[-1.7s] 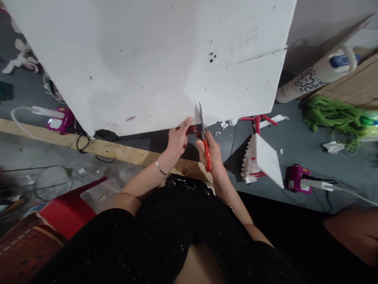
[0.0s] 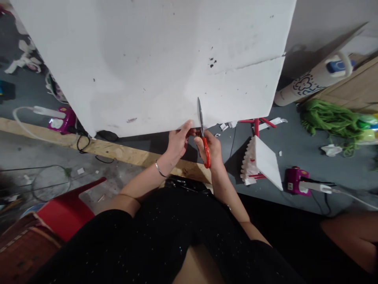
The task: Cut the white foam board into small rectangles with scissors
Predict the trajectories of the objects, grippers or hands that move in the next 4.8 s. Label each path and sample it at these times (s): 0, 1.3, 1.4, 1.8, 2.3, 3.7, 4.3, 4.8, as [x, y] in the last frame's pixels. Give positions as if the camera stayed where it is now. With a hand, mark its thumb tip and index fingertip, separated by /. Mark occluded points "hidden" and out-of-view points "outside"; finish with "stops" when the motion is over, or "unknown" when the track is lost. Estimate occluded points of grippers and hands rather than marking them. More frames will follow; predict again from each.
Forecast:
large white foam board: [161, 63] [159, 47] [161, 48] [161, 47] [161, 36] [181, 4] [180, 4] [179, 18]
red and yellow scissors: [203, 133] [222, 155] [222, 150] [219, 142] [219, 140] [214, 150] [214, 142] [216, 134]
left hand: [192, 119]/[189, 128] [191, 115]/[186, 122] [192, 115]/[187, 122] [192, 117]/[187, 123] [194, 115]/[189, 124] [202, 118]/[195, 122] [205, 121]/[198, 130] [210, 126]/[202, 133]
right hand: [192, 136]/[195, 140] [214, 158]/[215, 165] [217, 155]/[213, 160] [213, 147]/[215, 155] [212, 143]/[221, 156] [207, 152]/[208, 161] [212, 143]/[201, 145] [211, 132]/[207, 144]

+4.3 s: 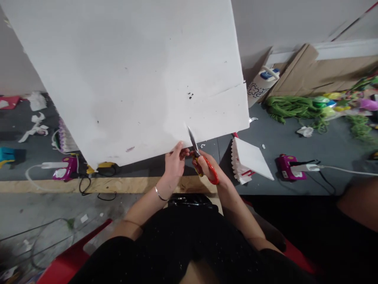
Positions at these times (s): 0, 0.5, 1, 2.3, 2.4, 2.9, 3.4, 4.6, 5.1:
large white foam board: [143, 77] [144, 84] [144, 86] [146, 88] [145, 87] [148, 84] [145, 83] [128, 77] [122, 79]
red and yellow scissors: [198, 154] [197, 147] [194, 148] [196, 147] [196, 147] [199, 145] [200, 147] [196, 159] [191, 159]
left hand: [184, 139]/[181, 148] [189, 142]/[186, 149] [187, 143]/[183, 147] [189, 144]/[186, 148] [189, 144]/[186, 149] [192, 144]/[190, 149] [193, 144]/[187, 146] [171, 136]/[168, 142] [161, 135]/[157, 139]
right hand: [194, 155]/[190, 160] [190, 147]/[194, 157] [185, 148]/[192, 157] [190, 149]/[195, 158] [189, 148]/[195, 158] [189, 148]/[199, 147] [190, 148]/[199, 148] [187, 164]/[194, 157] [198, 142]/[202, 137]

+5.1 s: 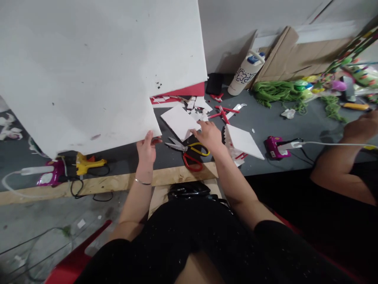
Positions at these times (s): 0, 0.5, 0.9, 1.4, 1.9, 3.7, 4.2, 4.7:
large white foam board: [103, 67] [101, 73] [105, 78] [105, 69] [83, 73] [104, 76] [131, 61] [151, 60]
small white foam rectangle: [180, 121] [184, 116] [231, 148] [228, 153] [219, 145] [214, 124] stops
white and red miniature house model: [241, 144] [241, 144] [247, 134] [254, 121] [196, 113] [163, 138] [164, 135] hidden
left hand: [154, 128]/[150, 132] [147, 130]/[145, 136] [147, 131]/[145, 137] [141, 130]/[137, 133] [128, 117]/[129, 125] [156, 130]/[153, 130] [151, 131]/[167, 120] unknown
right hand: [191, 133]/[195, 127] [196, 122]/[197, 123] [246, 156]/[243, 150] [249, 151]/[252, 137] [216, 138]/[198, 130] [150, 77]/[151, 69] [190, 67]/[192, 53] [202, 76]/[200, 69]

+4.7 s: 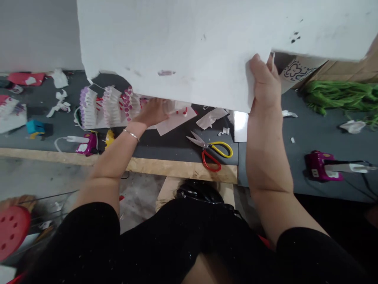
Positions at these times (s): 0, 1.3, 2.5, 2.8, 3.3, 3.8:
large white foam board: [189, 39] [187, 39] [168, 46] [168, 48] [170, 34] [168, 39]
small white foam rectangle: [241, 126] [241, 126] [242, 108] [232, 118] [231, 118] [269, 112]
right hand: [246, 60]/[244, 53] [225, 98]/[218, 112] [260, 112]/[250, 119] [240, 127]/[240, 121] [238, 132]/[240, 126] [266, 127]/[266, 130]

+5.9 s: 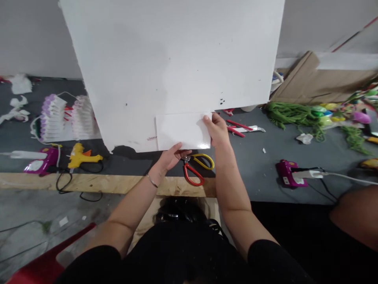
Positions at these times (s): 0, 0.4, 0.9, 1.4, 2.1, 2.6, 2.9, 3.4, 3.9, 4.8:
large white foam board: [171, 63] [170, 65] [172, 63] [183, 58] [177, 74] [165, 77] [161, 72] [183, 64] [217, 73] [221, 94]
red and yellow scissors: [187, 159] [187, 159] [187, 159] [187, 159] [187, 159] [190, 159] [191, 160] [199, 163] [208, 171] [200, 161]
small white foam rectangle: [183, 131] [182, 130] [178, 129] [176, 128] [164, 129] [153, 125] [142, 125] [126, 120] [144, 112] [163, 121]
left hand: [184, 142]/[182, 140] [183, 141]/[180, 133] [178, 141]/[176, 141] [169, 139]/[170, 137] [174, 136]/[171, 128] [163, 138]/[157, 128] [152, 143]/[149, 128] [138, 142]/[128, 123] [153, 136]/[145, 120] [165, 141]/[164, 128]
right hand: [202, 114]/[200, 120] [203, 115]/[199, 122] [203, 117]/[195, 120] [198, 120]/[196, 128] [185, 120]/[183, 126] [196, 166]/[195, 165] [197, 172]/[194, 164] [204, 173]/[199, 160] [203, 191]/[204, 173] [196, 168]/[197, 164]

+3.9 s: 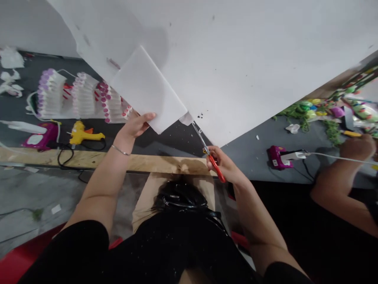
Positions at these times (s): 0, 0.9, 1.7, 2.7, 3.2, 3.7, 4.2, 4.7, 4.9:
large white foam board: [221, 51] [223, 75] [217, 76] [215, 67] [222, 72] [222, 78] [222, 79] [224, 87] [226, 87]
red and yellow scissors: [207, 150] [200, 141] [197, 143] [201, 144] [199, 141] stops
small white foam rectangle: [149, 89] [166, 102] [166, 104] [168, 105] [167, 103] [166, 102] [168, 101] stops
left hand: [156, 114]/[149, 99] [166, 122]/[166, 110] [168, 121]/[168, 111] [170, 118]/[168, 109] [169, 117]/[167, 112] [169, 118]/[166, 111] [169, 117]/[167, 109] [172, 117]/[168, 106] [172, 116]/[167, 104]
right hand: [202, 166]/[203, 152] [197, 144]/[197, 145] [191, 147]/[194, 146] [195, 148]/[198, 148] [195, 146]/[195, 143] [194, 145]/[194, 145] [192, 148]/[195, 145] stops

